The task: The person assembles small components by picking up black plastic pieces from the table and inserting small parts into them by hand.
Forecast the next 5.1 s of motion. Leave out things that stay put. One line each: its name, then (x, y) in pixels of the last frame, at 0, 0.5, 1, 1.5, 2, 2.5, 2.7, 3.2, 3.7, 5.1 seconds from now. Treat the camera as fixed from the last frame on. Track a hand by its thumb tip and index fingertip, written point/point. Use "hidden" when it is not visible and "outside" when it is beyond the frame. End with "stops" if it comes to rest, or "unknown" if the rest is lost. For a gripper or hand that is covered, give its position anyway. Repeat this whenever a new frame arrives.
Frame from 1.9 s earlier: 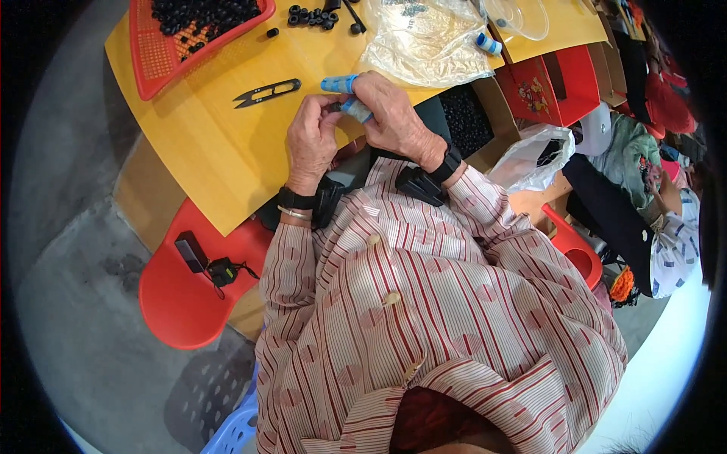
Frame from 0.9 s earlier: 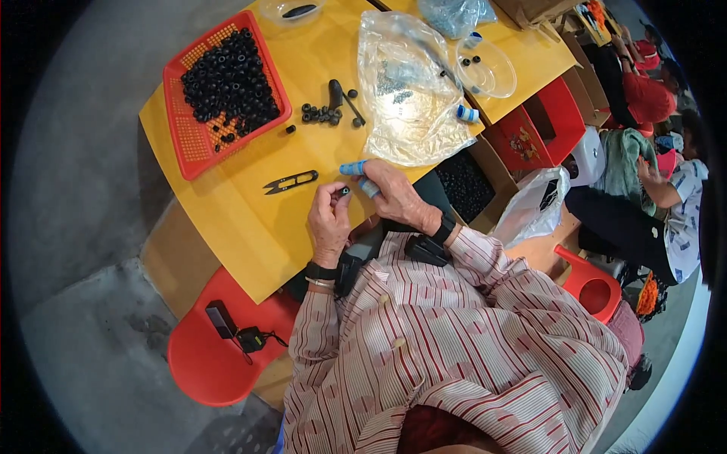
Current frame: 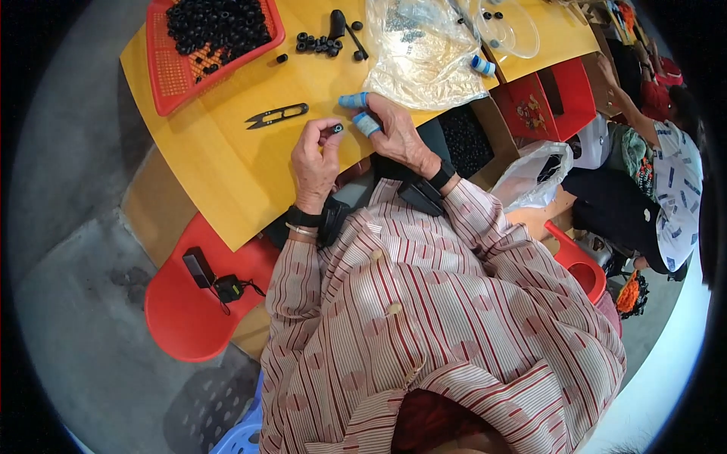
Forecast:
black plastic cap with metal insert: (336, 128) (336, 131) (332, 134) (331, 132) (337, 132) (335, 132) (335, 133) (331, 133) (307, 132) (240, 96)
blue and white taped finger guard: (366, 124) (350, 135) (344, 137) (350, 138) (348, 144) (344, 144) (343, 144) (345, 143) (329, 144) (257, 118)
left hand: (338, 134)/(334, 124) (338, 135)/(333, 125) (327, 137)/(326, 128) (332, 135)/(326, 128) (334, 133)/(333, 126) (330, 134)/(331, 125) (329, 134)/(331, 125) (329, 136)/(333, 125) (309, 135)/(304, 124) (248, 99)/(243, 93)
right hand: (359, 118)/(348, 102) (349, 131)/(347, 102) (344, 135)/(338, 115) (344, 138)/(341, 113) (351, 144)/(337, 110) (351, 140)/(337, 111) (348, 143)/(337, 121) (341, 144)/(336, 121) (321, 142)/(321, 124) (359, 145)/(351, 143)

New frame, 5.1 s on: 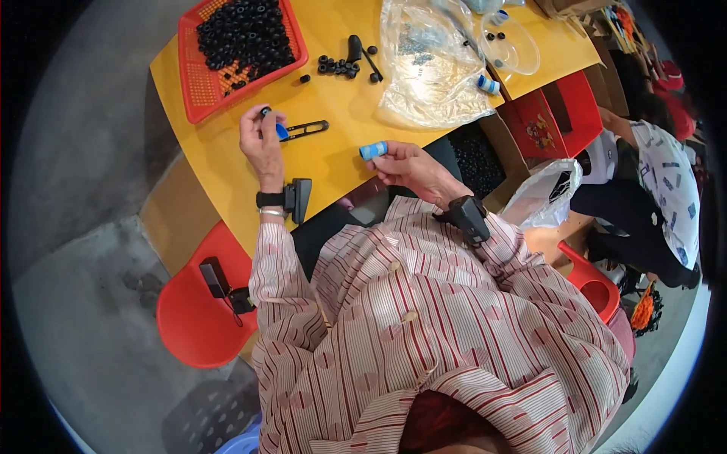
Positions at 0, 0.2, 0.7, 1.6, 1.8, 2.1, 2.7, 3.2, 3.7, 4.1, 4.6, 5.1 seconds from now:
black plastic cap with metal insert: (266, 111) (263, 109) (354, 146) (354, 142) (352, 141) (350, 140) (346, 136) stops
black rubber finger sleeve: (354, 48) (354, 48) (354, 48) (354, 48) (354, 48) (354, 48) (354, 47) (374, 59) (368, 131) (358, 150) (359, 156) (361, 166)
left hand: (272, 114)/(268, 108) (267, 113)/(265, 108) (352, 150)/(348, 142) (349, 148)/(346, 140) (345, 145)/(343, 138) (344, 149)/(344, 138) (343, 145)/(342, 130) (337, 142)/(334, 126) (332, 144)/(325, 127) (368, 157)/(356, 129) (356, 156)/(357, 149) (354, 153)/(360, 164)
right hand: (375, 161)/(368, 159) (378, 160)/(370, 160) (375, 167)/(376, 180) (385, 153)/(406, 166) (383, 149)/(406, 166) (393, 110)/(396, 103) (357, 50)/(367, 37) (392, 60)/(391, 63) (382, 123)/(377, 123) (367, 144)/(369, 150) (379, 136)/(376, 134) (368, 146)/(367, 137)

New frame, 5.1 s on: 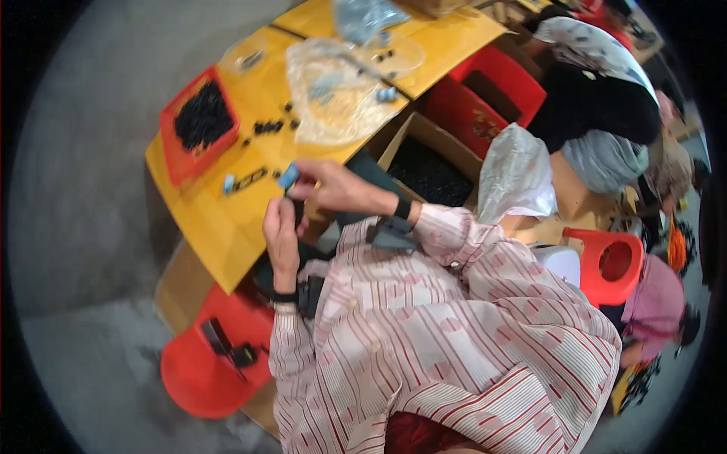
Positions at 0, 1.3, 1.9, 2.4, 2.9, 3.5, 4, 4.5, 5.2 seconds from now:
black rubber finger sleeve: (294, 210) (304, 228) (322, 230) (318, 225) (318, 226) (318, 227) (317, 215) (312, 218) (306, 217)
left hand: (285, 200)/(295, 209) (281, 223)/(299, 219) (304, 223)/(317, 220) (299, 224)/(299, 214) (305, 225)/(307, 218) (302, 226)/(307, 217) (315, 228)/(312, 224) (308, 232)/(303, 216) (284, 225)/(271, 211)
right hand: (295, 191)/(294, 184) (321, 224)/(308, 210) (328, 226)/(313, 214) (331, 226)/(312, 214) (323, 228)/(323, 214) (329, 228)/(320, 213) (320, 222)/(315, 196) (315, 223)/(312, 200) (320, 221)/(317, 210)

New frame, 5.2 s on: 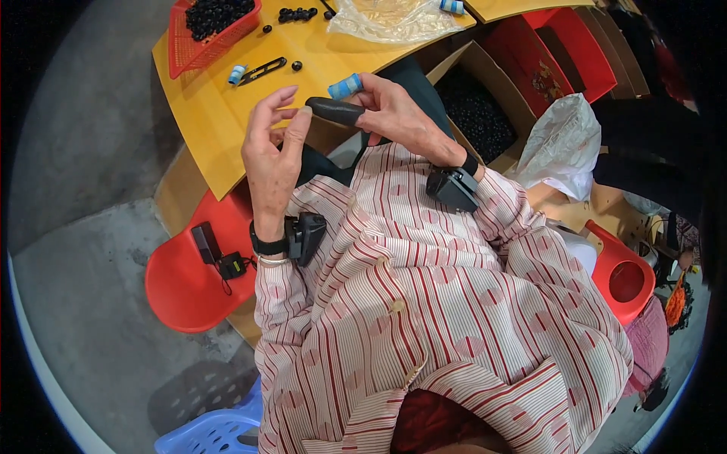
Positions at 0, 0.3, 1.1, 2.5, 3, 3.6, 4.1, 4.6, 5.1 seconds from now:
black plastic cap with metal insert: (296, 66) (296, 66) (296, 66) (296, 66) (296, 66) (285, 81) (278, 98) (253, 105) (251, 106)
black rubber finger sleeve: (334, 110) (333, 117) (329, 112) (272, 92) (244, 93) stops
left hand: (304, 111)/(290, 93) (328, 121)/(330, 104) (295, 107)/(323, 105) (273, 94)/(271, 94) (257, 90)/(255, 86) (277, 83)/(280, 78) (274, 98)/(279, 96) (241, 105)/(258, 94) (240, 109)/(255, 100)
right hand: (351, 118)/(349, 105) (348, 122)/(343, 106) (361, 136)/(366, 138) (343, 78)/(344, 76) (306, 74)/(305, 52) (293, 87)/(293, 68) (322, 45)/(318, 36) (298, 39)/(299, 31) (280, 75)/(279, 66)

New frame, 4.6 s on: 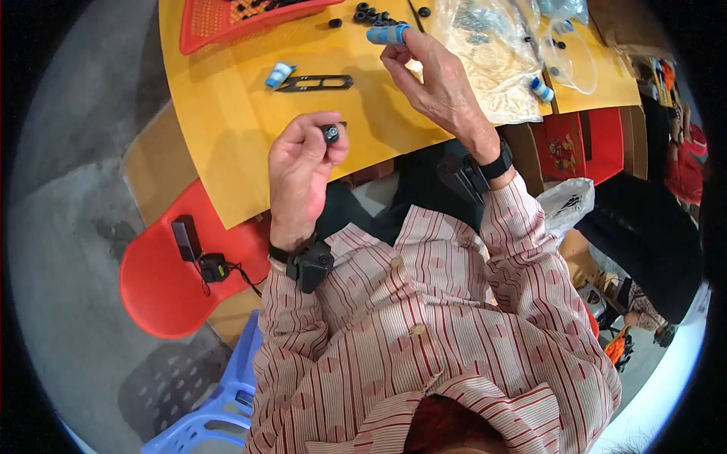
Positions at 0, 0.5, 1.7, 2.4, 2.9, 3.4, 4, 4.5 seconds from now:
black plastic cap with metal insert: (329, 134) (332, 137) (331, 134) (331, 142) (328, 139) (328, 109) (335, 115) (340, 116)
left hand: (315, 128)/(335, 118) (318, 137)/(333, 126) (324, 133)/(329, 122) (321, 143)/(323, 135) (320, 142)/(322, 131) (323, 114)/(322, 100) (332, 119)/(326, 107) (340, 123)/(333, 108)
right hand: (391, 59)/(394, 49) (373, 106)/(371, 92) (382, 89)/(370, 71) (383, 15)/(381, 4) (383, 19)/(380, 5) (379, 97)/(365, 45) (361, 140)/(349, 87) (365, 146)/(373, 118)

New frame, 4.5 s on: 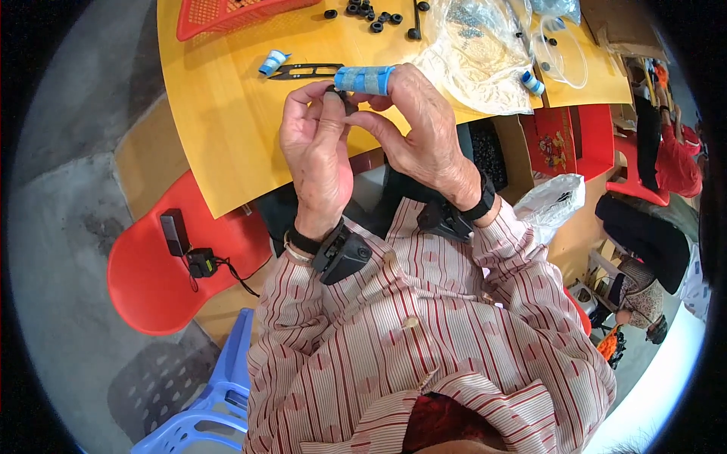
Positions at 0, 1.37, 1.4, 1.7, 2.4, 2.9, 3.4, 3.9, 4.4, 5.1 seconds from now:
black plastic cap with metal insert: (334, 93) (339, 95) (339, 95) (342, 93) (358, 108) (358, 108) (362, 116) stops
small black plastic ring: hidden hidden hidden hidden (375, 105) (374, 108) (378, 119) stops
left hand: (333, 99)/(327, 85) (338, 102)/(328, 88) (338, 102)/(328, 88) (340, 103)/(331, 87) (353, 111)/(351, 93) (356, 115)/(351, 98) (358, 121)/(356, 106) (365, 123)/(355, 108) stops
right hand: (357, 122)/(366, 94) (371, 125)/(381, 107) (371, 126)/(381, 107) (374, 125)/(381, 108) (388, 116)/(389, 102) (389, 121)/(397, 106) (387, 126)/(393, 99) (385, 125)/(388, 103) (384, 120)/(382, 107) (380, 122)/(379, 109)

